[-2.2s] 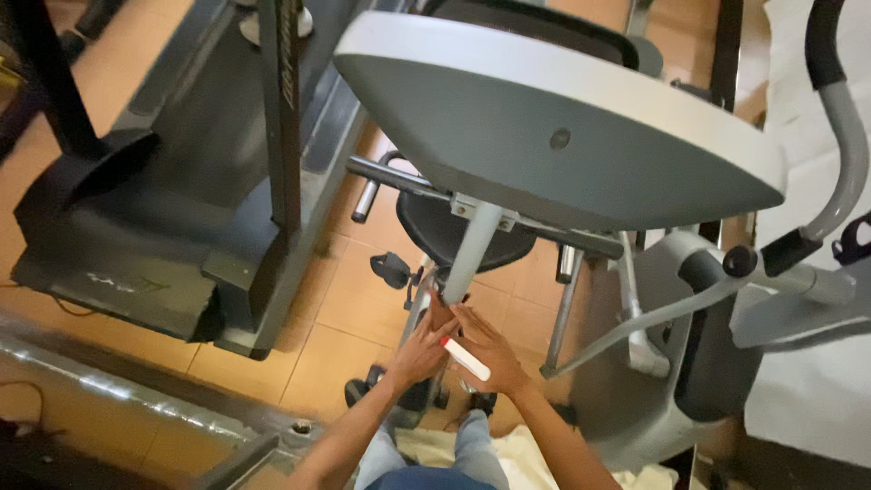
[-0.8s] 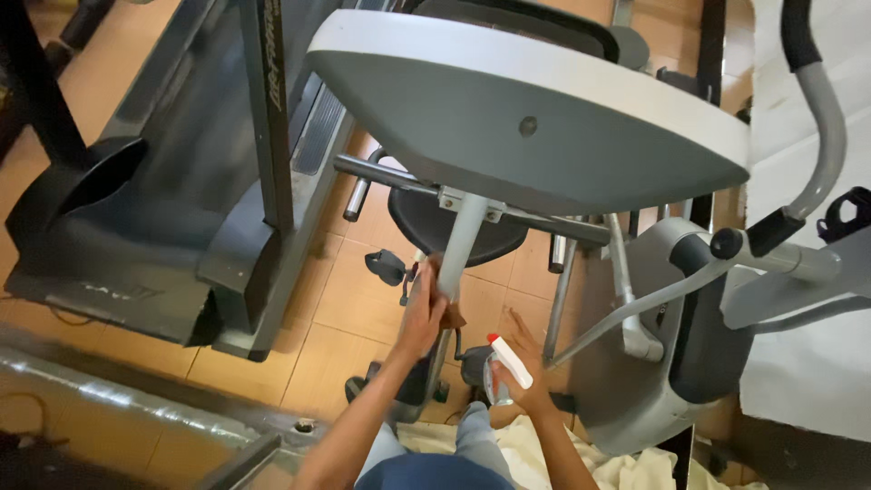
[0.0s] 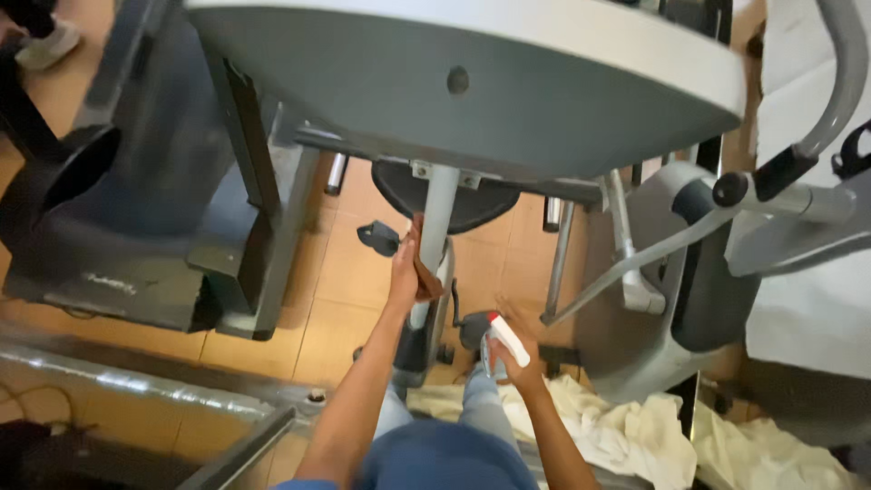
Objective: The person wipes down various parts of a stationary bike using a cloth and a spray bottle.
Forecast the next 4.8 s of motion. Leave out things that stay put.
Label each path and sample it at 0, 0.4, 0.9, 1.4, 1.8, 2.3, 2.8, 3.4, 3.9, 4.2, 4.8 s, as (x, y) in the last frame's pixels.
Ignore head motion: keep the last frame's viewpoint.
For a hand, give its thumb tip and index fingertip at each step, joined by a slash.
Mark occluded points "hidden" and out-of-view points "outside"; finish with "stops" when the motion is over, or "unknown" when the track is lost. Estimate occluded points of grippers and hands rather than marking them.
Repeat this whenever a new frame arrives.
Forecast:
brown cleaning cloth: (425, 276) (421, 300) (460, 340) (501, 322) (500, 311) (500, 322) (489, 312) (488, 313) (464, 295) (453, 319) (447, 296)
spray bottle with white and red head: (504, 346) (512, 343) (516, 365) (509, 361) (514, 335) (479, 352) (457, 356) (450, 344) (447, 352) (444, 336) (450, 327)
left hand: (417, 239)/(417, 229) (409, 291)/(404, 281) (450, 310)/(446, 310) (497, 327)/(494, 309) (514, 371)/(513, 321) (494, 376)/(487, 321) (477, 371)/(484, 348) (464, 350)/(468, 330) (454, 350)/(461, 337) (446, 323)/(440, 318) (449, 314)/(453, 304)
right hand: (490, 338)/(492, 316) (498, 333)/(501, 329) (500, 365)/(497, 342) (508, 348)/(507, 330) (500, 325)/(505, 309) (467, 373)/(480, 317) (495, 313)/(500, 302) (500, 312)/(503, 299) (451, 309)/(451, 309) (431, 335)/(446, 321) (424, 312)/(435, 296)

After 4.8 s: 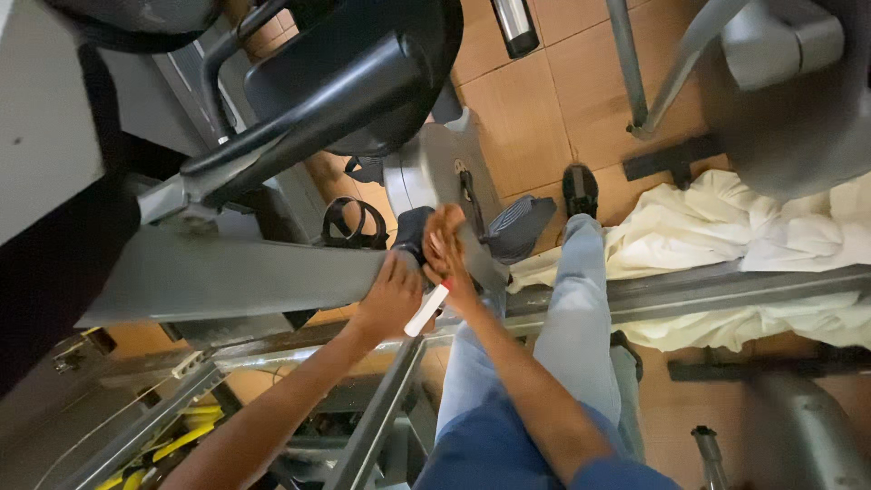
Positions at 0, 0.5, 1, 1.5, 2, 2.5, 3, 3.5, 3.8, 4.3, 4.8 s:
brown cleaning cloth: (444, 229) (431, 212) (431, 210) (431, 208) (428, 218) (424, 218) (424, 219) (420, 220) (434, 226) (444, 229) (444, 228)
left hand: (420, 295)/(419, 278) (415, 292)/(412, 278) (418, 283)/(417, 266) stops
right hand: (424, 266)/(427, 238) (418, 256)/(414, 238) (410, 251)/(412, 232) (412, 261)/(418, 227) (417, 265)/(410, 246) (422, 264)/(437, 218) (423, 260)/(430, 222) (414, 273)/(411, 236) (429, 283)/(419, 255) (430, 284)/(426, 250) (425, 269)/(423, 244)

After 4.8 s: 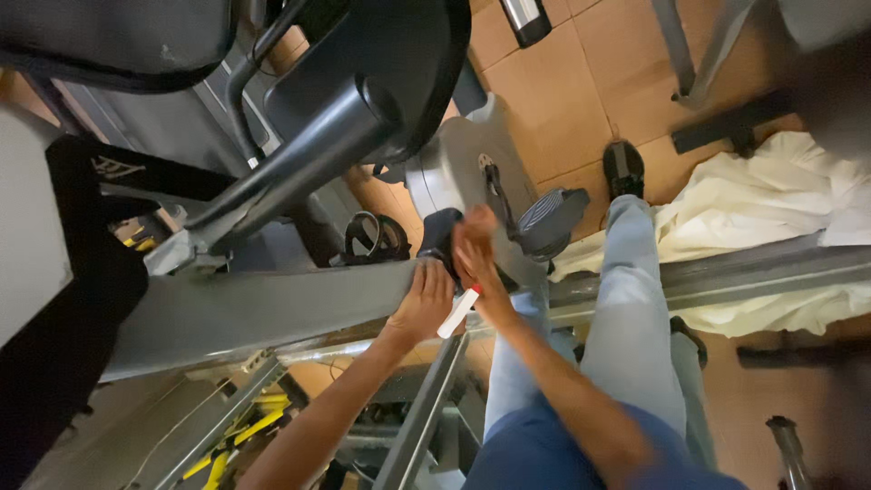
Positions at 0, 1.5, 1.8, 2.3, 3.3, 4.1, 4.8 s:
brown cleaning cloth: (475, 231) (453, 208) (484, 254) (486, 251) (489, 254) (455, 209) (483, 248)
right hand: (458, 275)/(455, 250) (446, 246)/(442, 242) (468, 284)/(465, 275) (467, 291)/(463, 280) (477, 293)/(472, 279) (446, 257)/(459, 222) (472, 291)/(474, 260)

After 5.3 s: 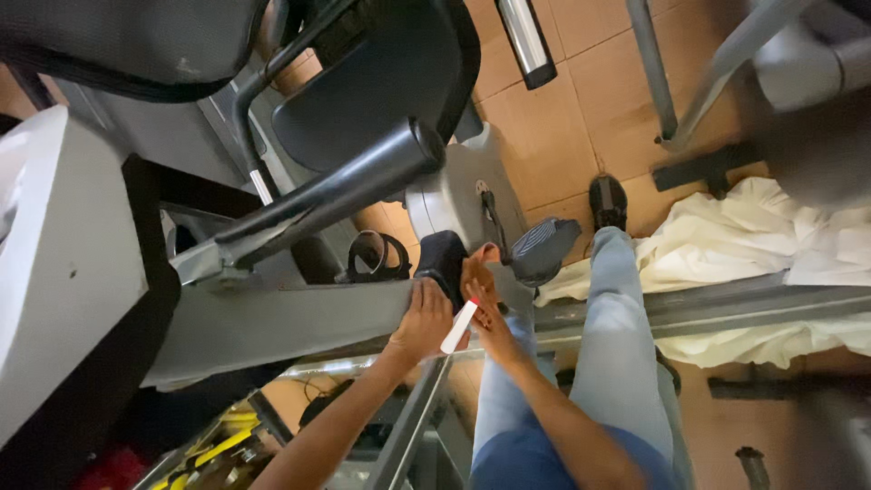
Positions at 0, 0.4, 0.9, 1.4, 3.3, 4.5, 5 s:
brown cleaning cloth: (479, 267) (475, 261) (470, 255) (464, 246) (452, 232) stops
right hand: (463, 314)/(468, 284) (461, 312)/(465, 277) (460, 310)/(459, 276) (458, 291)/(456, 260) (437, 251)/(441, 234) (442, 260)/(440, 254) (452, 274)/(448, 251)

